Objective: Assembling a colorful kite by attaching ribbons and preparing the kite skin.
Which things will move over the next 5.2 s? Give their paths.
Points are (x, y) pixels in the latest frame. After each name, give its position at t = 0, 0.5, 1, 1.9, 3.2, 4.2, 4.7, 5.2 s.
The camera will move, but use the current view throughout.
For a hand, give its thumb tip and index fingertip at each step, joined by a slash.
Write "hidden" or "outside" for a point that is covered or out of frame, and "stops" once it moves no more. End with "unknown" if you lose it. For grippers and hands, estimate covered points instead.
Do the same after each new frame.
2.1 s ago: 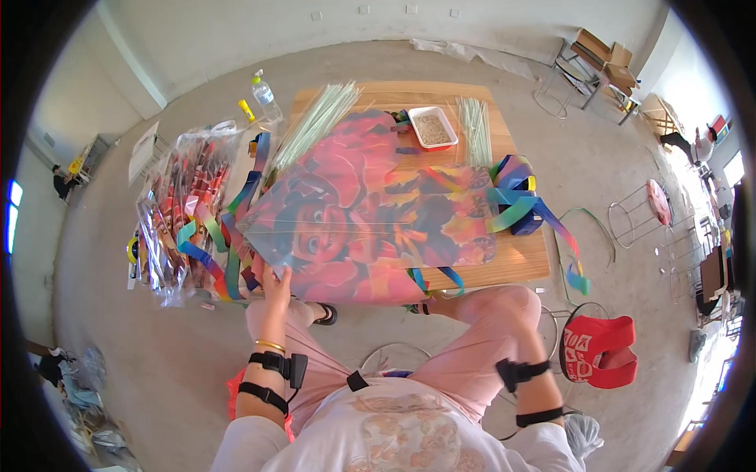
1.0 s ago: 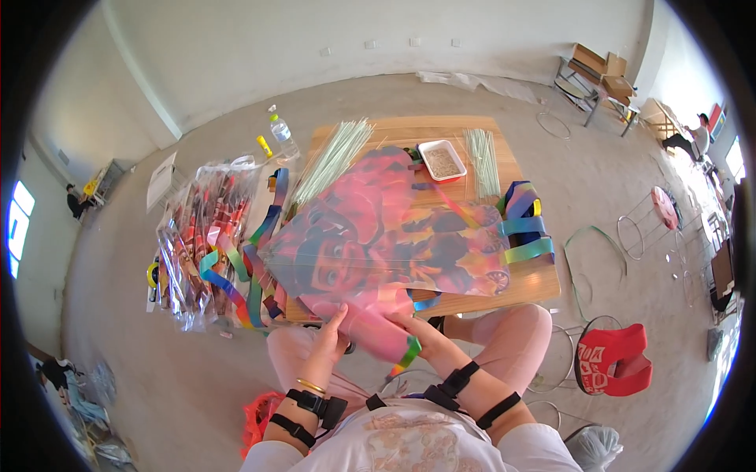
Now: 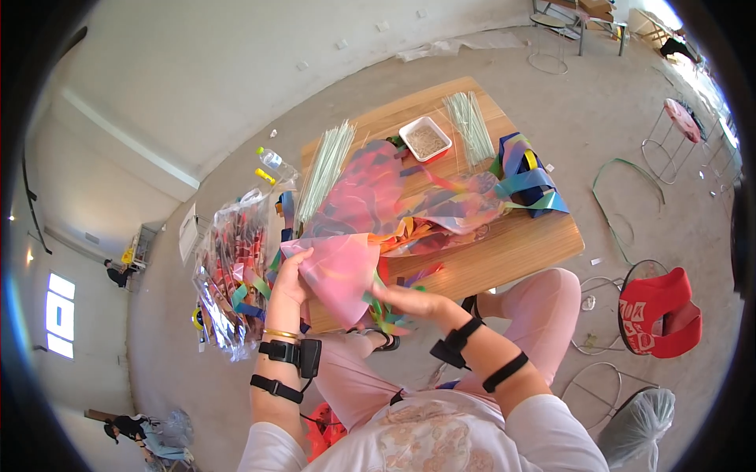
red cartoon-print kite skin with ribbon tails: (366, 230) (358, 225) (356, 224) (351, 253) (360, 268) (331, 254) (357, 278) (358, 296)
left hand: (310, 247)/(318, 247) (299, 237)/(305, 237) (301, 235)/(307, 235) (294, 294)/(292, 287) (337, 348)/(342, 347) (298, 329)/(294, 319) (305, 344)/(308, 339) (311, 339)/(325, 343)
right hand: (373, 290)/(377, 318) (441, 317)/(444, 298) (408, 312)/(407, 320) (443, 227)/(443, 221) (416, 237)/(425, 219) (350, 184)/(346, 169) (401, 241)/(399, 226) (427, 270)/(434, 254)

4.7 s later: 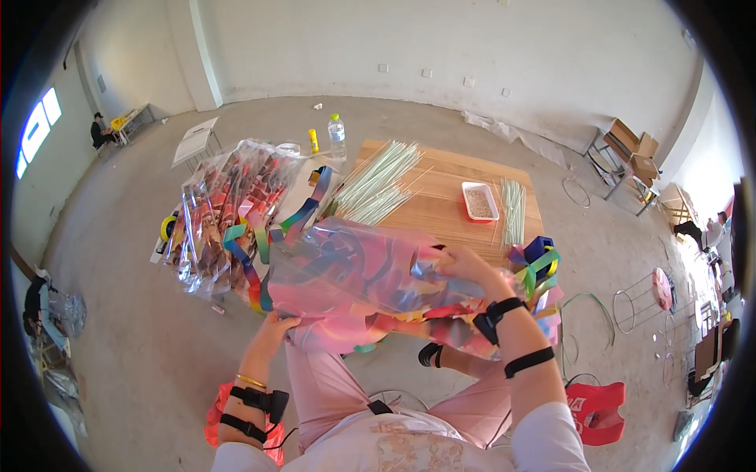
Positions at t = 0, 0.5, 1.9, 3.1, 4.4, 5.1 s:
red cartoon-print kite skin with ribbon tails: (384, 283) (364, 298) (402, 237) (446, 270) (414, 285) (423, 287)
left hand: (297, 318)/(300, 314) (303, 316)/(308, 326) (281, 195)/(291, 173) (356, 197)/(358, 172) (370, 279)/(365, 253) (387, 317)/(381, 290)
right hand: (438, 272)/(438, 259) (430, 306)/(440, 296) (525, 261)/(521, 226) (480, 324)/(486, 310) (472, 342)/(477, 336) (511, 314)/(520, 310)

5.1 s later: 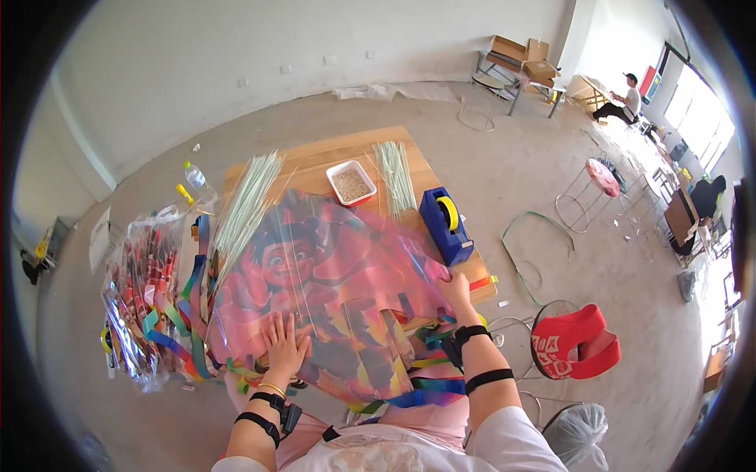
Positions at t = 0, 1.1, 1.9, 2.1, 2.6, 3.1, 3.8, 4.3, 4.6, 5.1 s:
red cartoon-print kite skin with ribbon tails: (327, 295) (315, 296) (318, 294) (314, 293) (314, 291) (312, 296) (315, 295) (321, 297) (319, 294) (326, 294)
left hand: (307, 339)/(289, 316) (301, 343)/(283, 319) (302, 342)/(284, 319) (303, 341)/(285, 318) (306, 344)/(287, 320) (307, 343)/(288, 320) (309, 339)/(290, 317) (310, 341)/(291, 317) (309, 337)/(291, 314) (376, 355)/(363, 333)
right hand: (435, 281)/(445, 271) (394, 263)/(396, 260) (394, 252)/(395, 249) (418, 249)/(419, 244) (405, 256)/(413, 225) (399, 262)/(398, 241) (409, 229)/(410, 220) (390, 295)/(392, 281) (411, 326)/(414, 313) (391, 360)/(392, 344)

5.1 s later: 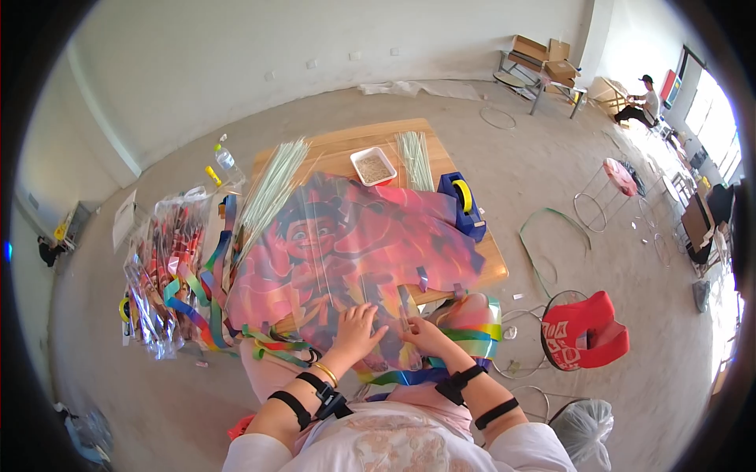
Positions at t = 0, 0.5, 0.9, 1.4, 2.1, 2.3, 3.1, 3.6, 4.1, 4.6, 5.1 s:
red cartoon-print kite skin with ribbon tails: (343, 269) (336, 262) (340, 262) (337, 263) (340, 266) (338, 258) (325, 273) stops
left hand: (386, 330)/(375, 307) (371, 307)/(371, 296) (372, 304)/(377, 294) (363, 296)/(369, 286) (394, 305)/(385, 291) (370, 291)/(362, 272) unknown
right hand: (401, 336)/(404, 322) (389, 331)/(387, 323) (405, 294)/(411, 280) (480, 279)/(471, 265) (458, 289)/(461, 276) (448, 278)/(449, 264) (393, 242)/(396, 244) (375, 270)/(375, 243) (386, 270)/(384, 251) (401, 221)/(401, 213) (417, 198)/(424, 184)

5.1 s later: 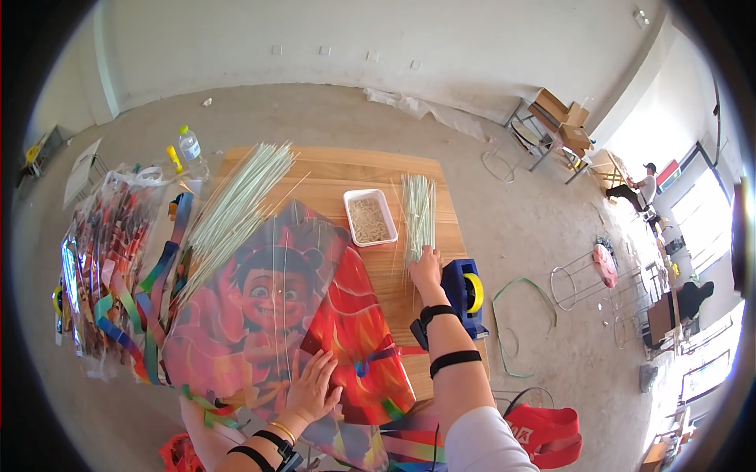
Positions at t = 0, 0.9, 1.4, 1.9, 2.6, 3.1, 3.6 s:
thin pale green kite rod: hidden hidden hidden hidden (410, 227) (400, 239) (394, 231)
right hand: (413, 262)/(425, 248) (414, 252)/(421, 253) (411, 257)/(417, 256) (408, 253)/(416, 250) (413, 249)/(418, 252) (394, 275)/(404, 278) (396, 278)/(407, 279)

